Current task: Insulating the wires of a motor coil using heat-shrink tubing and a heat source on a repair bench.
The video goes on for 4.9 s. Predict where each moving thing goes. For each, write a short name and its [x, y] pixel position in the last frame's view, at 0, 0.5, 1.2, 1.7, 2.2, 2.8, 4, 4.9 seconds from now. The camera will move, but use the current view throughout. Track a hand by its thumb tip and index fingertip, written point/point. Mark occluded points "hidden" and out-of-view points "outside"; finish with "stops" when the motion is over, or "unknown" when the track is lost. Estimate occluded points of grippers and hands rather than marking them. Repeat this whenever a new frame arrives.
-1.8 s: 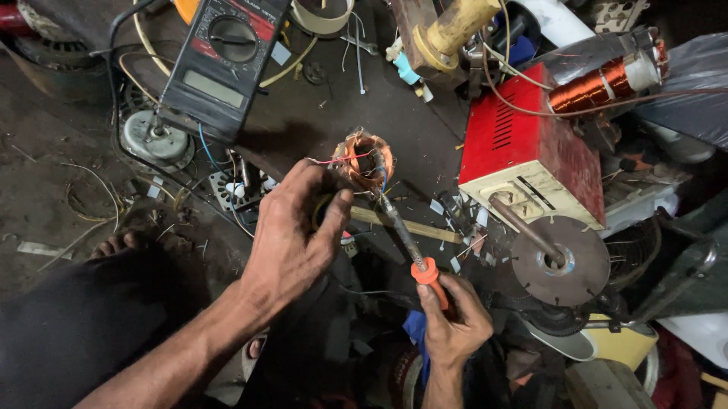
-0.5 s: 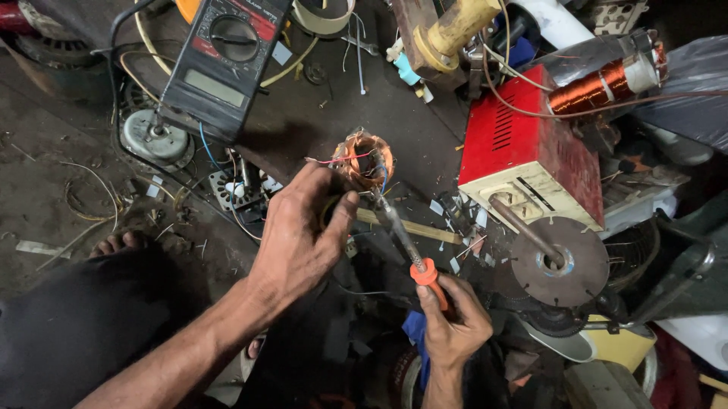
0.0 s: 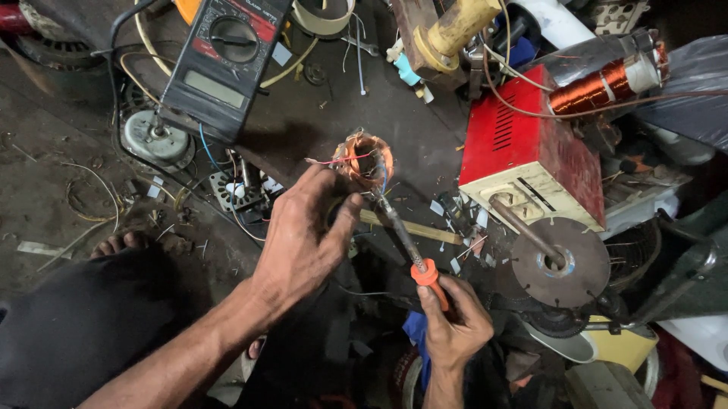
soldering iron with orange handle: [419, 262] [419, 262] [420, 264] [419, 263] [418, 263] [420, 262] [423, 257] [436, 253]
small yellow-rimmed solder wire spool: [333, 211] [334, 212] [339, 214] [338, 213] [341, 212] [345, 211] hidden [320, 202]
left hand: [353, 206]/[355, 198] [356, 204]/[359, 193] [359, 205]/[359, 202] [358, 205]/[359, 200] [361, 203]/[364, 195] [367, 201]/[370, 196] [355, 199]/[365, 185] [348, 198]/[352, 185]

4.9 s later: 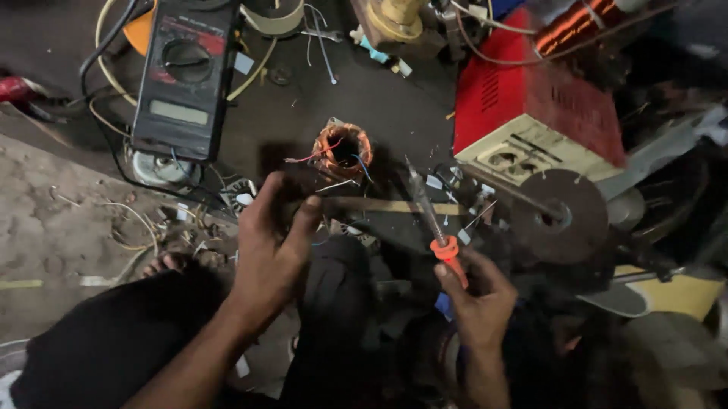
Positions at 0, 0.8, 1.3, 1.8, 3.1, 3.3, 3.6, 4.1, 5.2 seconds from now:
soldering iron with orange handle: [440, 239] [431, 251] [426, 256] stops
small yellow-rimmed solder wire spool: [289, 215] [333, 233] [337, 249] [337, 246] hidden hidden hidden hidden hidden
left hand: [315, 205]/[318, 192] [350, 220]/[348, 218] [353, 230]/[350, 233] [367, 214]/[363, 221] [376, 219]/[361, 216] [376, 223]/[364, 216] [374, 219]/[358, 222] stops
right hand: [442, 275]/[457, 252] [442, 272]/[447, 264] [441, 275]/[444, 267] stops

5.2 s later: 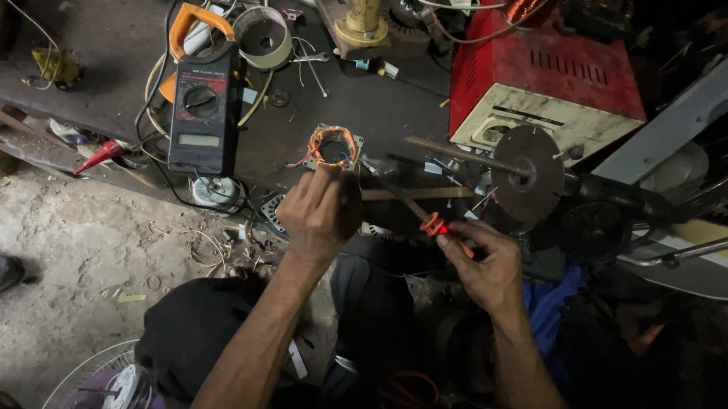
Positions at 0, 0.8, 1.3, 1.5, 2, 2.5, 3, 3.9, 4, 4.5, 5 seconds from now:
left hand: [354, 178]/[347, 187] [358, 179]/[346, 186] [362, 182]/[348, 187] [355, 179]/[347, 186] [354, 180]/[352, 180] [357, 175]/[354, 180] [357, 173]/[352, 186] [360, 233]/[352, 213] [359, 213]/[353, 201] [364, 216]/[359, 182] [365, 211]/[363, 183]

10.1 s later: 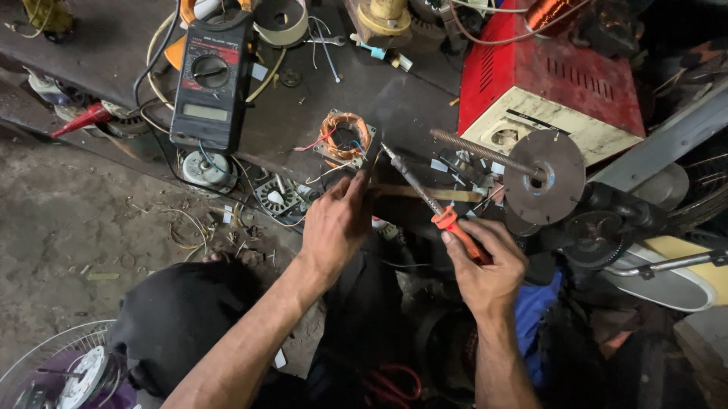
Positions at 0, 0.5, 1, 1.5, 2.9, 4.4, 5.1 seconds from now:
soldering iron with orange handle: [439, 211] [448, 213] [435, 229] [431, 205] [413, 195] [408, 196] [407, 196]
small yellow-rimmed solder wire spool: hidden hidden [392, 263] [384, 244] [263, 170] stops
left hand: [368, 200]/[366, 176] [369, 211]/[364, 191] [400, 232]/[382, 227] [387, 238]/[384, 235] [281, 149]/[273, 154] stops
right hand: [446, 233]/[459, 225] [454, 235]/[468, 227] [408, 265]/[417, 259] [398, 241]/[414, 236] [430, 217]/[436, 208] [426, 219]/[431, 210] [423, 218]/[428, 208]

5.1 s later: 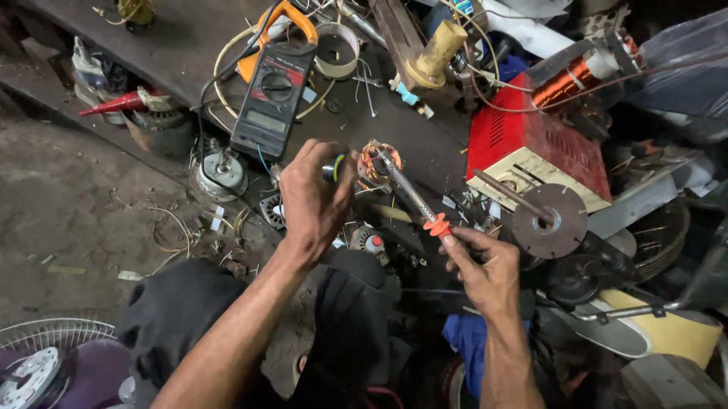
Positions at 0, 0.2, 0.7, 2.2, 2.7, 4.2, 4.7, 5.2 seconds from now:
small yellow-rimmed solder wire spool: [333, 169] [334, 169] [335, 168] [340, 168] [341, 169] [348, 170] [349, 170] [335, 167]
left hand: [354, 155]/[348, 155] [353, 155]/[350, 155] [355, 157]/[350, 158] [360, 155]/[355, 157] [361, 157]/[354, 159] [365, 160]/[359, 159] [366, 160]/[362, 160] [349, 153]/[345, 153]

